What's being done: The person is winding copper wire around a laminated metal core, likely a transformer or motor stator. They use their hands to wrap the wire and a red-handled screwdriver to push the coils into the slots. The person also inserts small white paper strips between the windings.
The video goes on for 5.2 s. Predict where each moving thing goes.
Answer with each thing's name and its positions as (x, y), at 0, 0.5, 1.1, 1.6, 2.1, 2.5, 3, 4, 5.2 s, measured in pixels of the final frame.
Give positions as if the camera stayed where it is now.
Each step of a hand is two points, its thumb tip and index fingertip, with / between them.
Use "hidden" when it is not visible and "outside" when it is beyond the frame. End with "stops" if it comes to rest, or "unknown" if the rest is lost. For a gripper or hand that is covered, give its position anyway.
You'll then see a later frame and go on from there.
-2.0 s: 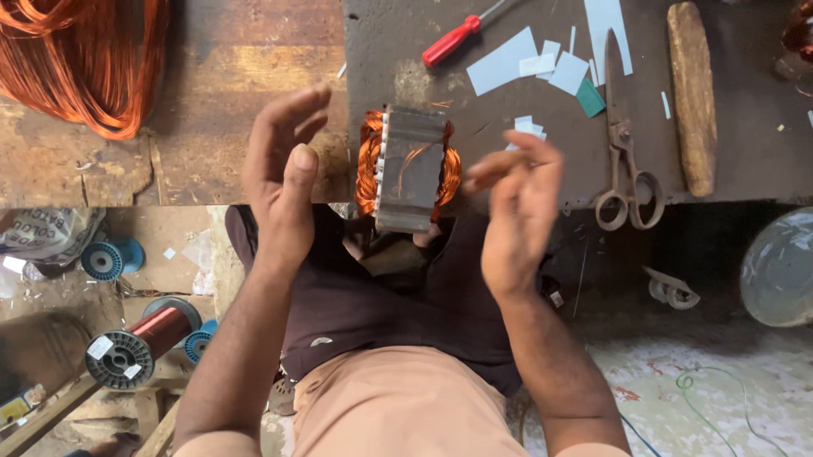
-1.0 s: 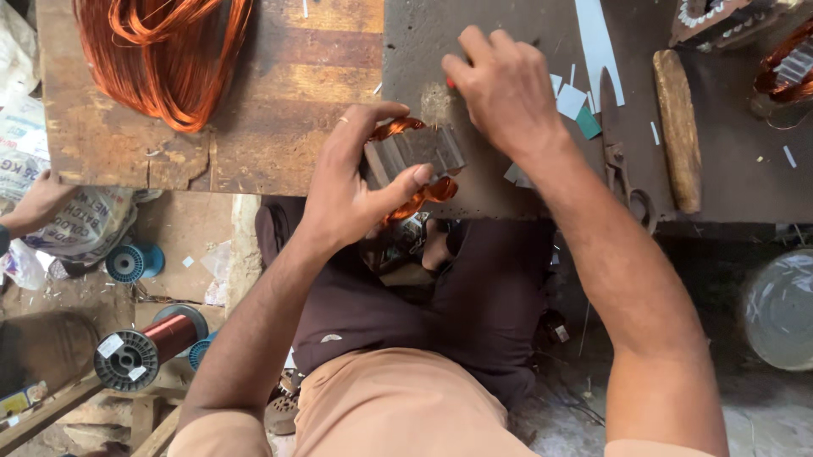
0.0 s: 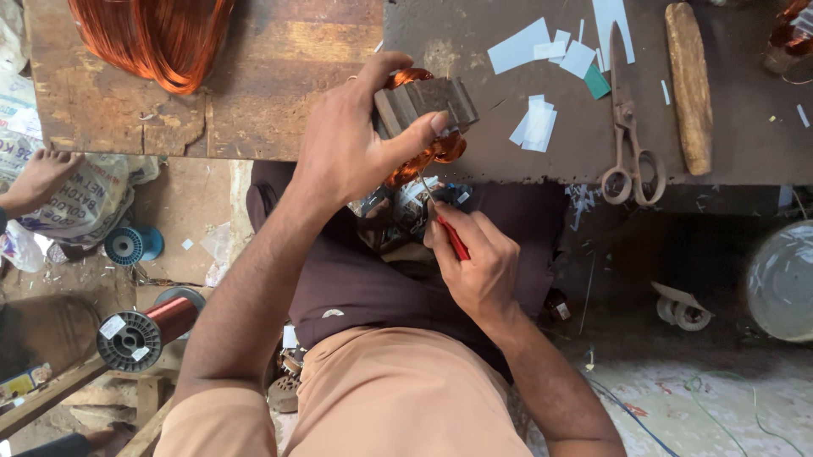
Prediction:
laminated stator core with copper windings: (424, 112) (439, 106) (439, 102) (439, 99) (445, 95) (444, 96) (449, 92) (437, 105) (429, 119)
red-handled screwdriver: (443, 225) (458, 214) (452, 211) (450, 204) (468, 210) (457, 206) (455, 173) (526, 205) (515, 254)
small white paper strip: hidden hidden hidden hidden hidden hidden hidden (467, 184) (447, 226)
left hand: (440, 124)/(405, 58) (464, 125)/(414, 78) (469, 114)/(414, 73) (466, 105)/(416, 71) (473, 106)/(418, 70) (475, 106)/(417, 69) (479, 103)/(425, 58) (461, 125)/(413, 45) (446, 225)/(445, 221)
right hand: (436, 222)/(441, 204) (457, 217)/(456, 187) (445, 211)/(448, 185) (450, 205)/(445, 179) (448, 197)/(449, 180) (433, 180)/(434, 165) (437, 154)/(447, 157) (485, 201)/(490, 190) (466, 242)/(472, 223)

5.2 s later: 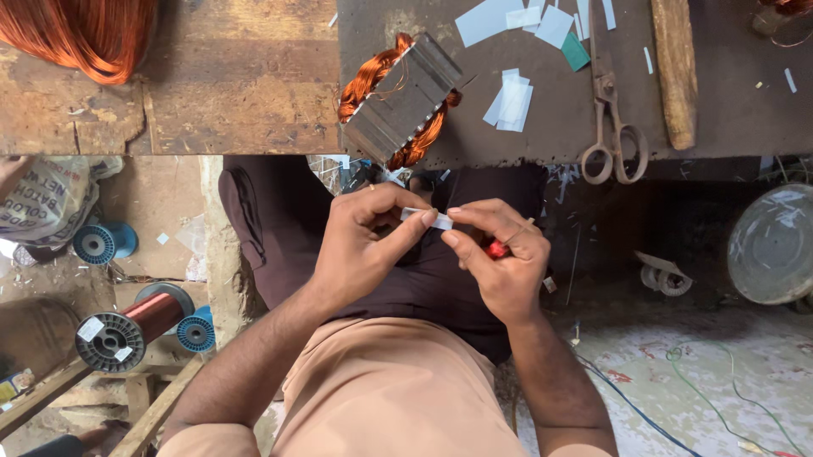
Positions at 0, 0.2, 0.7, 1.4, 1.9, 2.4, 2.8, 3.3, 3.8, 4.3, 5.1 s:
laminated stator core with copper windings: (401, 100) (401, 100) (401, 100) (401, 100) (401, 100) (401, 100) (419, 79) (420, 76) (422, 74) (424, 67) (420, 64)
red-handled screwdriver: (500, 246) (491, 250) (485, 242) (489, 257) (492, 260) (501, 179) (484, 153) (487, 150) (485, 146) (481, 142) (485, 134)
small white paper strip: (427, 218) (429, 220) (431, 222) (447, 242) (448, 243) (469, 136) (469, 119) (472, 116) (473, 114) hidden hidden
left hand: (426, 218)/(425, 213) (429, 217)/(423, 213) (431, 230)/(436, 212) (443, 253)/(436, 238) (443, 248)/(438, 234) (438, 156)/(369, 40) (455, 107)/(389, 23) (463, 100)/(398, 17) (470, 91)/(410, 11) (474, 80)/(420, 2) (478, 69)/(438, 19)
right hand: (448, 234)/(453, 214) (440, 235)/(450, 212) (442, 232)/(450, 216) (451, 247)/(457, 234) (451, 246)/(458, 237) (477, 156)/(490, 151) (461, 128)/(473, 119) (465, 126)/(475, 123) (463, 120)/(476, 117) (458, 115)/(472, 106) (460, 105)/(474, 99)

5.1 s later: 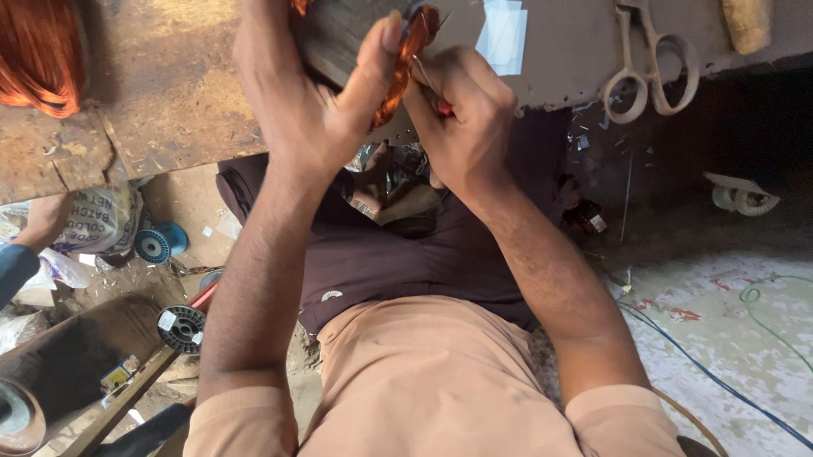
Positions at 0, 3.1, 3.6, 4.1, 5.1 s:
laminated stator core with copper windings: (352, 30) hidden hidden hidden (336, 55)
red-handled screwdriver: (441, 104) hidden (393, 108) (386, 128) (370, 171)
right hand: (405, 74)/(416, 65) (388, 65)/(372, 45) (392, 108)/(385, 59) (386, 123)/(368, 84) (380, 197)/(370, 159)

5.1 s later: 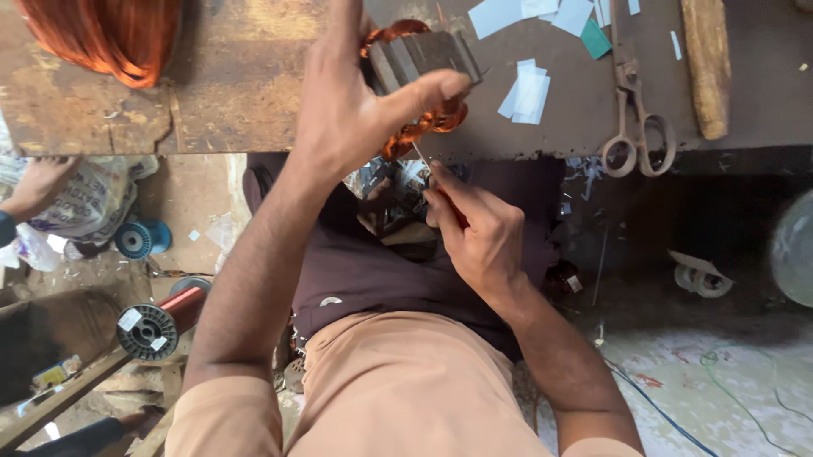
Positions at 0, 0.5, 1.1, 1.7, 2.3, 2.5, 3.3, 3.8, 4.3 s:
laminated stator core with copper windings: (419, 71) (426, 67) (416, 54) (407, 50) (445, 56) (445, 58) (449, 56) (429, 56) (398, 88)
red-handled screwdriver: (429, 170) (436, 178) hidden hidden (440, 148) (445, 163) (435, 144) (429, 132) (522, 70)
left hand: (455, 85)/outside (441, 69)/(408, 3) (440, 47)/(434, 6) (414, 19)/outside (483, 41)/(460, 10) (484, 40)/(460, 11) (484, 63)/(465, 24) (473, 30)/(456, 4) (401, 105)/(366, 35)
right hand: (431, 195)/(434, 159) (421, 171)/(437, 146) (344, 223)/(392, 195) (340, 191)/(394, 204) (412, 214)/(452, 225) (437, 229)/(461, 244) (406, 147)/(411, 188) (377, 200)/(425, 211) (502, 126)/(520, 146)

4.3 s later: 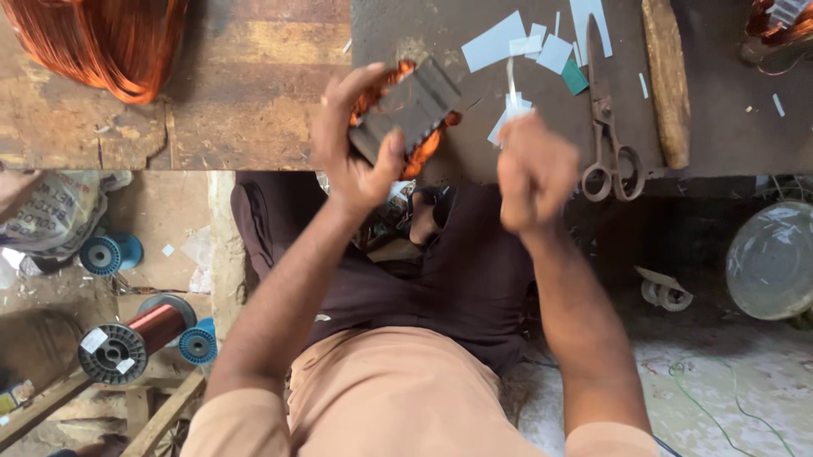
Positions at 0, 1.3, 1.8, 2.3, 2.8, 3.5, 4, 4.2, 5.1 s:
red-handled screwdriver: (514, 104) (517, 59) stops
single loop coil of copper wire: hidden hidden hidden hidden (392, 278) (447, 303) (408, 275) (405, 270) (419, 404)
right hand: (498, 153)/(512, 170) (478, 113)/(485, 92) (474, 111)/(484, 95) (495, 150)/(503, 123) (439, 280)/(430, 262) (596, 330)/(578, 322) (583, 312)/(538, 294) (568, 301)/(539, 288) (550, 293)/(522, 301)

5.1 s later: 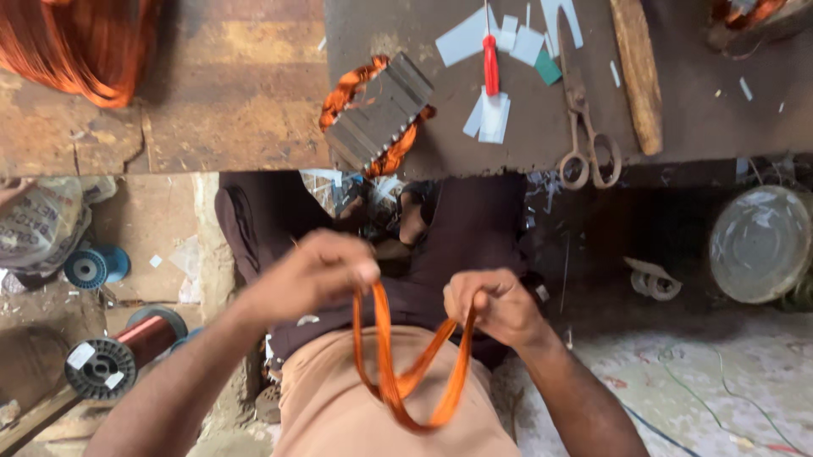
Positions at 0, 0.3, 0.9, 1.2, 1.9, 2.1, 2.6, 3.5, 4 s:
laminated stator core with copper windings: (377, 113) (377, 113) (377, 113) (377, 113) (377, 113) (377, 113) (402, 96) (406, 92) (411, 93)
single loop coil of copper wire: (413, 387) (426, 239) (435, 226) (434, 223) (491, 227) (511, 227) (480, 148) (453, 122) (450, 113)
left hand: (330, 245)/(334, 250) (317, 200)/(325, 230) (367, 194)/(374, 222) (378, 213)/(394, 211) (316, 113)/(330, 112) outside/(303, 5) (373, 93)/(372, 92) (378, 70)/(374, 60) (384, 62)/(379, 54)
right hand: (537, 272)/(511, 283) (555, 249)/(534, 243) (423, 261)/(428, 240) (426, 254)/(431, 241) (476, 255)/(485, 245) (492, 242)/(502, 237) (444, 148)/(453, 139) (437, 123)/(447, 113) (438, 123)/(446, 115)

